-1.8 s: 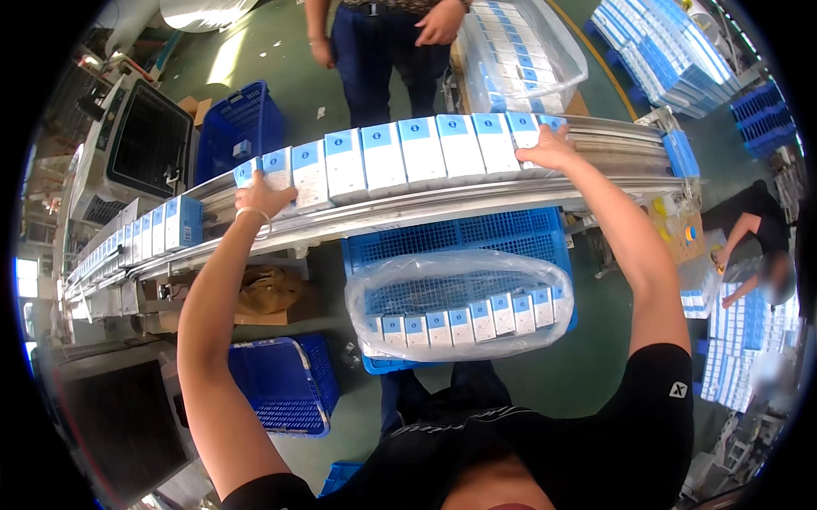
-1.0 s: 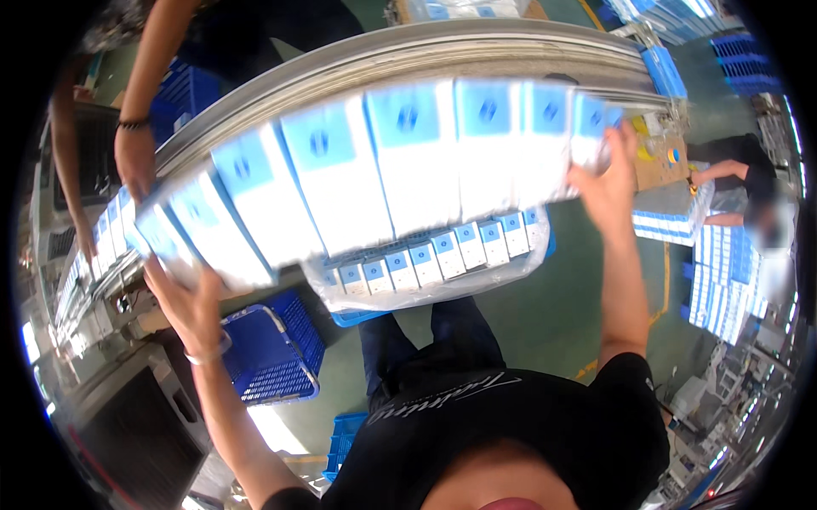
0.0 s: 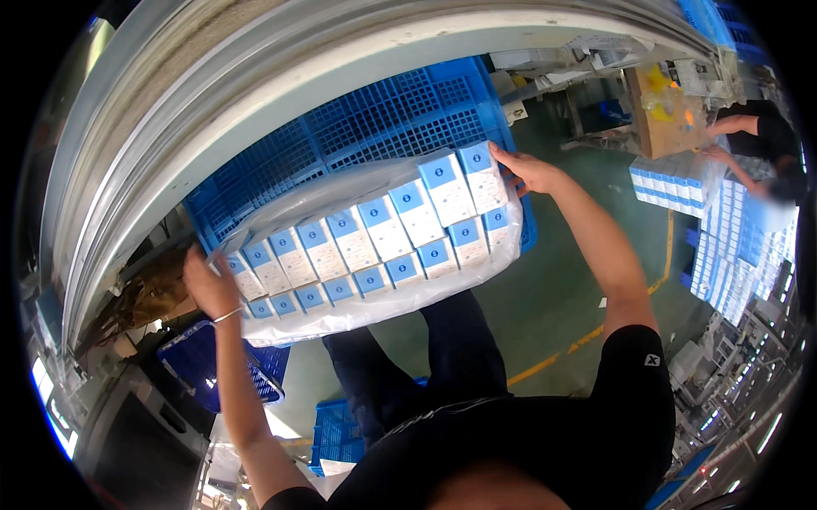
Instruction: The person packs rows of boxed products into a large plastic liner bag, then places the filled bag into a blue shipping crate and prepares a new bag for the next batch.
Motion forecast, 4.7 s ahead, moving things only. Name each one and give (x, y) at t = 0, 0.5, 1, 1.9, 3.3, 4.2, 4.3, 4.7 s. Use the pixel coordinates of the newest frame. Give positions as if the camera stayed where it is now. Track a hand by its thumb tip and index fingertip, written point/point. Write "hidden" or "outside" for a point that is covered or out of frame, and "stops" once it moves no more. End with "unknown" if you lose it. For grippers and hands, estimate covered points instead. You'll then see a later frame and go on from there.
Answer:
row of blue and white boxes: (359, 236) (352, 234) (343, 243) stops
clear plastic liner bag with boxes: (377, 258) (369, 250) (355, 247) (348, 263) (376, 245) (362, 258) (359, 269) (354, 269)
left hand: (230, 254)/(212, 243) (491, 186)/(466, 153) (214, 241)/(201, 237) (193, 321)/(181, 316) (508, 226)/(494, 179) (228, 341)/(224, 340) (222, 364)/(215, 365) (213, 362)/(211, 345)
right hand: (488, 143)/(489, 163) (482, 131)/(486, 139) (496, 207)/(509, 170) (233, 290)/(224, 265) (556, 219)/(556, 201) (260, 332)/(241, 305) (270, 343)/(247, 309) (435, 236)/(436, 214)

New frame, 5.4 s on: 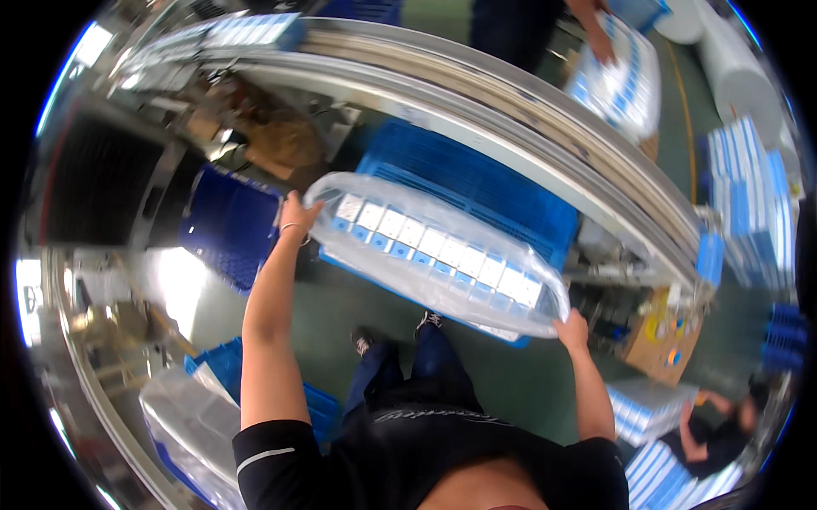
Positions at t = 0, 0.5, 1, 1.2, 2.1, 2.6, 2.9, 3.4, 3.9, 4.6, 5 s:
empty clear plastic liner bag: hidden (186, 452) (190, 458) (178, 499) outside outside outside outside outside outside outside
left hand: (320, 205)/(303, 191) (238, 445)/(218, 444) (242, 469)/(221, 470) (235, 465)/(213, 463) (383, 493)/(378, 480) (279, 463)/(284, 463) (236, 473)/(242, 471) outside (354, 480)/(358, 476) (311, 504)/(304, 497) (313, 495)/(309, 493)
right hand: (560, 323)/(572, 318) (350, 351)/(347, 331) (241, 428)/(245, 426) (222, 445)/(224, 443) (398, 416)/(397, 411) (507, 396)/(507, 396) (514, 452)/(531, 450) (343, 502)/(344, 497) (437, 483)/(435, 479) (542, 509)/(545, 504) outside

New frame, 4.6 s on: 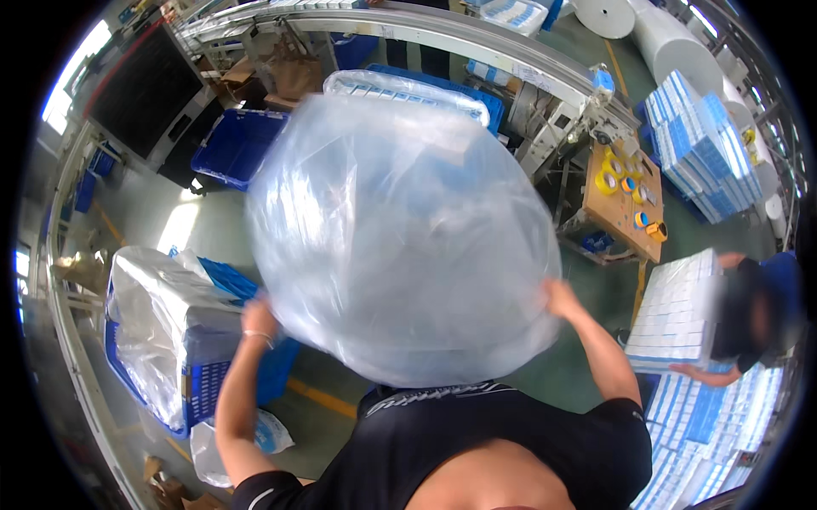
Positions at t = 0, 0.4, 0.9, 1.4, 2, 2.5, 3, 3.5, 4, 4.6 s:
empty clear plastic liner bag: (402, 242) (430, 273) (398, 300) (471, 318) (397, 318) (489, 297) (436, 276) (539, 290) (395, 280) (436, 264)
left hand: (262, 312)/(257, 304) (269, 305)/(265, 304) (256, 312)/(253, 312) (327, 342)/(335, 351) (220, 274)/(219, 278) (314, 297)/(340, 310) (276, 212)/(271, 207) (331, 268)/(340, 256) (261, 244)/(253, 238) (276, 257)/(259, 243)
right hand: (554, 285)/(554, 276) (578, 303)/(584, 290) (535, 304)/(534, 302) (635, 251)/(640, 249) (548, 360)/(534, 361) (650, 292)/(650, 293) (560, 339)/(553, 335) (666, 300)/(665, 299) (575, 308)/(573, 300) (606, 269)/(600, 265)

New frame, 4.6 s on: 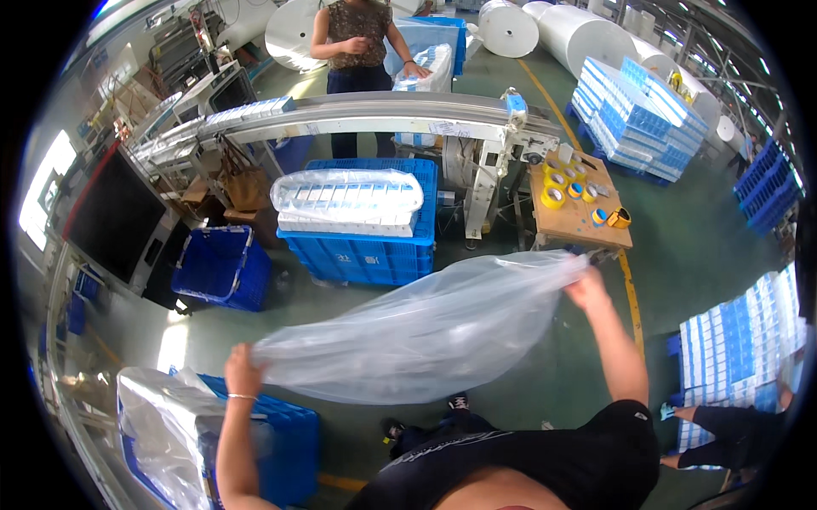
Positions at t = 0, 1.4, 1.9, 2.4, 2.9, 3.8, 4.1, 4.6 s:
empty clear plastic liner bag: (415, 331) (428, 343) (444, 328) (417, 305) (381, 320) (404, 282) (347, 348) (430, 307)
left hand: (280, 354)/(264, 344) (270, 378)/(274, 372) (296, 377)/(292, 365) (274, 366)/(285, 357) (221, 382)/(199, 372) (251, 352)/(235, 327) (164, 353)/(169, 354) (227, 411)/(260, 367)
right hand: (582, 283)/(576, 282) (592, 270)/(596, 258) (582, 235)/(574, 237) (595, 235)/(600, 223) (542, 296)/(532, 288) (589, 235)/(582, 232) (527, 346)/(512, 329) (660, 198)/(659, 196)

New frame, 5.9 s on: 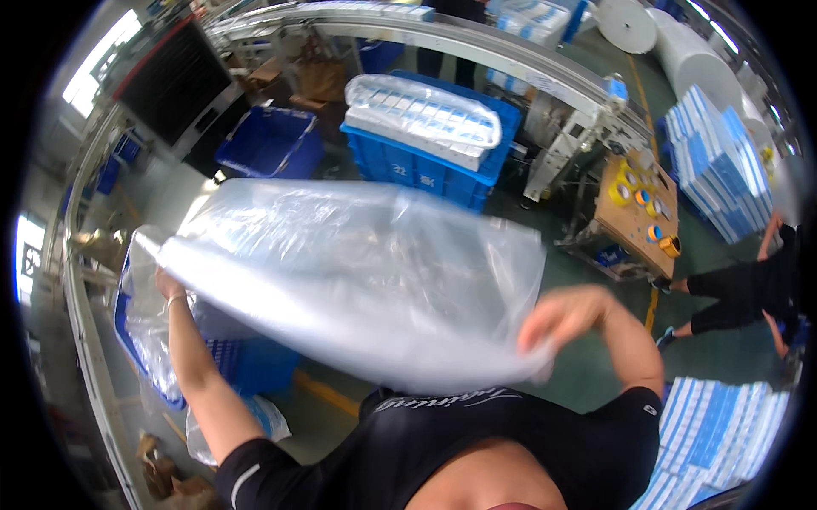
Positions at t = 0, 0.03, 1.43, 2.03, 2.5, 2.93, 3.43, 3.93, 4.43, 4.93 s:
empty clear plastic liner bag: (357, 283) (386, 290) (507, 283) (401, 244) (204, 262) (161, 311) (164, 271) (164, 271) (164, 271) hidden
left hand: (207, 250)/(204, 250) (209, 249)/(209, 250) (342, 359)/(355, 348) (272, 293)/(268, 280) (124, 376)/(118, 369) (186, 395)/(186, 397) (161, 316)/(148, 331) (295, 240)/(297, 243) (338, 163)/(335, 164) (370, 119)/(390, 102)
right hand: (565, 311)/(548, 308) (546, 361)/(531, 357) (687, 207)/(691, 203) (535, 166)/(533, 163) (232, 134)/(229, 134) (146, 224)/(149, 200) (338, 217)/(345, 216) (405, 241)/(407, 245) (459, 165)/(467, 164) (501, 144)/(511, 167)

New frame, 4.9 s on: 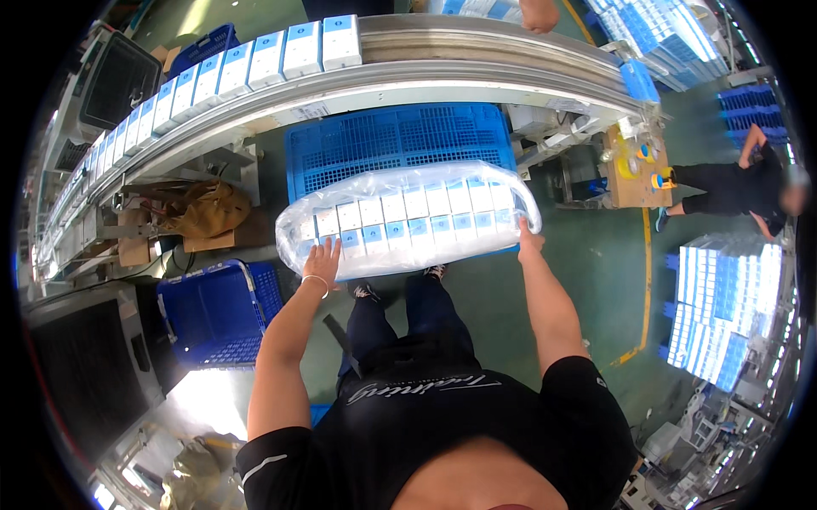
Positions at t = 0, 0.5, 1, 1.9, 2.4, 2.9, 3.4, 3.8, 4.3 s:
clear plastic liner bag with boxes: (408, 221) (407, 224) (402, 228) (393, 227) stops
left hand: (336, 286)/(336, 239) (314, 279)/(318, 278) (318, 279)/(321, 264) (303, 275)/(290, 258) (312, 269)/(305, 252) (318, 258)/(310, 255) (315, 267)/(312, 262) (283, 283)/(279, 278) (242, 250)/(232, 242)
right hand: (519, 218)/(536, 237) (530, 232)/(543, 222) (473, 256)/(485, 254) (518, 218)/(536, 214) (530, 200)/(545, 192) (469, 249)/(478, 245) (433, 244)/(436, 235) (425, 258)/(427, 250) (413, 217)/(414, 205)

